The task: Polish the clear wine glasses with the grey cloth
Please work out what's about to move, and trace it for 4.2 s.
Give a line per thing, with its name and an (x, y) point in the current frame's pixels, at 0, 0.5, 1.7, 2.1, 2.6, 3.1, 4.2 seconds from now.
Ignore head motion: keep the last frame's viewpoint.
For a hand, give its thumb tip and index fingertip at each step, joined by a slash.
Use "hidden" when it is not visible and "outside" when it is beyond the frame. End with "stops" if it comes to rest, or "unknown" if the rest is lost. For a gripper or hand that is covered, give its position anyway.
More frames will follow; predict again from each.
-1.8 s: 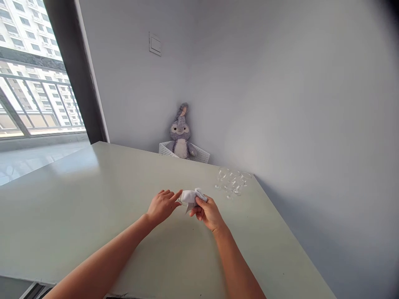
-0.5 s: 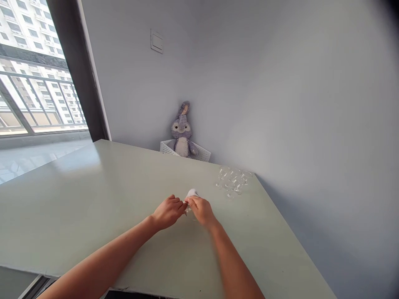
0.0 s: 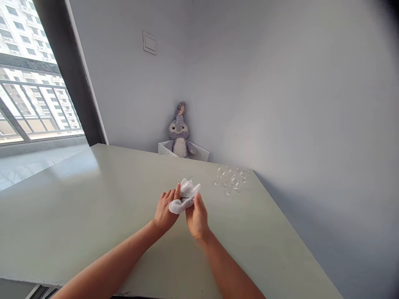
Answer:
grey cloth: (185, 198) (185, 213) (184, 204) (183, 196) (182, 209) (190, 211) (189, 213)
clear wine glass: (187, 189) (187, 192) (175, 197) (183, 210) (167, 194) (210, 186) (219, 183)
left hand: (181, 199)/(184, 189) (183, 198)/(186, 193) (174, 190)/(170, 188) (190, 215)/(186, 201) (179, 198)/(167, 187) (190, 210)/(186, 190) (182, 206)/(188, 204)
right hand: (198, 194)/(188, 188) (188, 198)/(186, 198) (182, 201)/(183, 200) (190, 198)/(189, 205) (186, 203)/(184, 197) (199, 191)/(199, 194) (206, 204)/(207, 205)

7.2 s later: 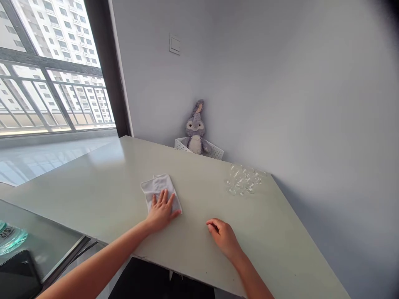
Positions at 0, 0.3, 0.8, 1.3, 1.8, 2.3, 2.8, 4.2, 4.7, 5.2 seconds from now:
grey cloth: (160, 193) (180, 211) (178, 210) (188, 205) (180, 230) (190, 227) (289, 240) (204, 220) stops
clear wine glass: (232, 181) (232, 181) (232, 181) (232, 181) (232, 181) (232, 181) (232, 181) (232, 181) (232, 181) (188, 176)
clear wine glass: hidden hidden hidden hidden hidden hidden hidden (234, 175) (213, 171) (198, 169)
left hand: (179, 212)/(174, 196) (180, 192)/(181, 185) (176, 185)/(173, 184) (175, 171)/(170, 174) (188, 181)/(189, 173) (170, 176)/(171, 171) (171, 176)/(171, 172) (177, 180)/(178, 178) (179, 182)/(181, 180) (186, 185)/(186, 180)
right hand: (211, 226)/(206, 227) (213, 230)/(205, 223) (202, 221)/(195, 222) (217, 222)/(212, 217) (215, 241)/(206, 231) (180, 227)/(186, 204) (282, 229)/(294, 227) (225, 185)/(231, 178) (210, 178)/(211, 173) unknown

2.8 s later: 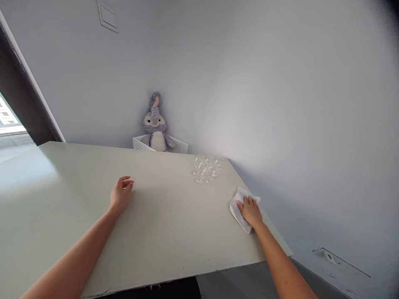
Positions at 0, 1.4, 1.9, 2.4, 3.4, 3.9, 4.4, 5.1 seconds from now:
grey cloth: (244, 208) (173, 222) stops
clear wine glass: (198, 170) (198, 170) (198, 170) (151, 178) (113, 172) (75, 170) (67, 172) (67, 172)
clear wine glass: hidden (198, 167) (178, 168) (162, 169) (121, 171) (89, 170) (85, 173) (85, 173)
clear wine glass: hidden hidden hidden hidden (207, 172) (207, 172) (207, 171) (191, 170)
clear wine glass: hidden hidden hidden hidden (212, 169) (212, 169) (213, 169) (197, 170)
left hand: (132, 183)/(131, 179) (140, 186)/(142, 183) (144, 188)/(146, 185) (152, 189)/(151, 183) (127, 180)/(128, 176) (99, 180)/(97, 177) unknown
right hand: (239, 201)/(246, 197) (192, 178)/(197, 170) (177, 175)/(178, 169) unknown

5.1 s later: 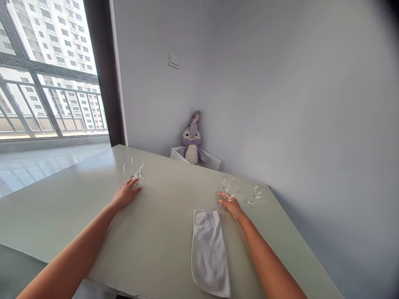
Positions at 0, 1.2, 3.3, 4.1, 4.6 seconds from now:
clear wine glass: (225, 190) (161, 174) hidden hidden hidden
clear wine glass: (233, 192) (166, 172) hidden hidden hidden
clear wine glass: (261, 190) (261, 190) (229, 184) (184, 176) (175, 176)
left hand: (140, 187)/(138, 179) (146, 194)/(150, 190) (185, 204)/(192, 200) (187, 187)/(182, 180) unknown
right hand: (220, 200)/(219, 194) (156, 186)/(159, 179) (226, 193)/(226, 186) (201, 245)/(197, 230) (194, 250)/(193, 228)

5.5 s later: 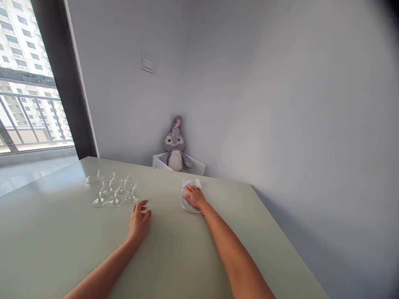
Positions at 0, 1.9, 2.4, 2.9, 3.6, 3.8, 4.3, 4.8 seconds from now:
grey cloth: (191, 195) (182, 228) (184, 229) (204, 223) (182, 237) (184, 240) (187, 233) (191, 226)
clear wine glass: (131, 190) (128, 192) (156, 199) (165, 207) (177, 217) (181, 220) (183, 221) (186, 222)
left hand: (148, 211)/(147, 203) (138, 198)/(126, 190) (159, 204)/(153, 197) (164, 211)/(163, 200) (172, 220)/(180, 209) (177, 224)/(180, 215) (178, 224)/(180, 216) (180, 226)/(181, 218)
right hand: (184, 195)/(185, 188) (175, 226)/(175, 215) (192, 217)/(188, 223) (209, 213)/(200, 214) (183, 224)/(178, 222) (184, 232)/(181, 231) (191, 220)/(186, 223) (193, 218)/(188, 221)

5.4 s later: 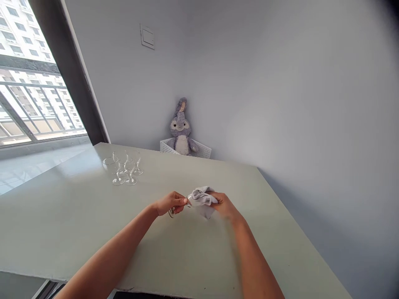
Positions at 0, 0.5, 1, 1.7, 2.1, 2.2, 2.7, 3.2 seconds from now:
grey cloth: (203, 200) (192, 202) (202, 203) (194, 217) (184, 214) (186, 210) (185, 203) (182, 218)
clear wine glass: (191, 201) (190, 201) (196, 192) (185, 191) (180, 191) (178, 190) (174, 188) (175, 188)
left hand: (188, 199)/(187, 209) (186, 205)/(185, 211) (192, 201)/(194, 202) (190, 194)/(187, 188) (185, 189)/(179, 183) (184, 188)/(178, 184) (171, 181)/(169, 181) (183, 192)/(177, 184)
right hand: (207, 201)/(204, 199) (190, 201)/(187, 193) (210, 191)/(200, 198) (191, 198)/(185, 203) (188, 201)/(186, 196) (188, 202)/(185, 196) (187, 204)/(185, 190) (195, 198)/(193, 191)

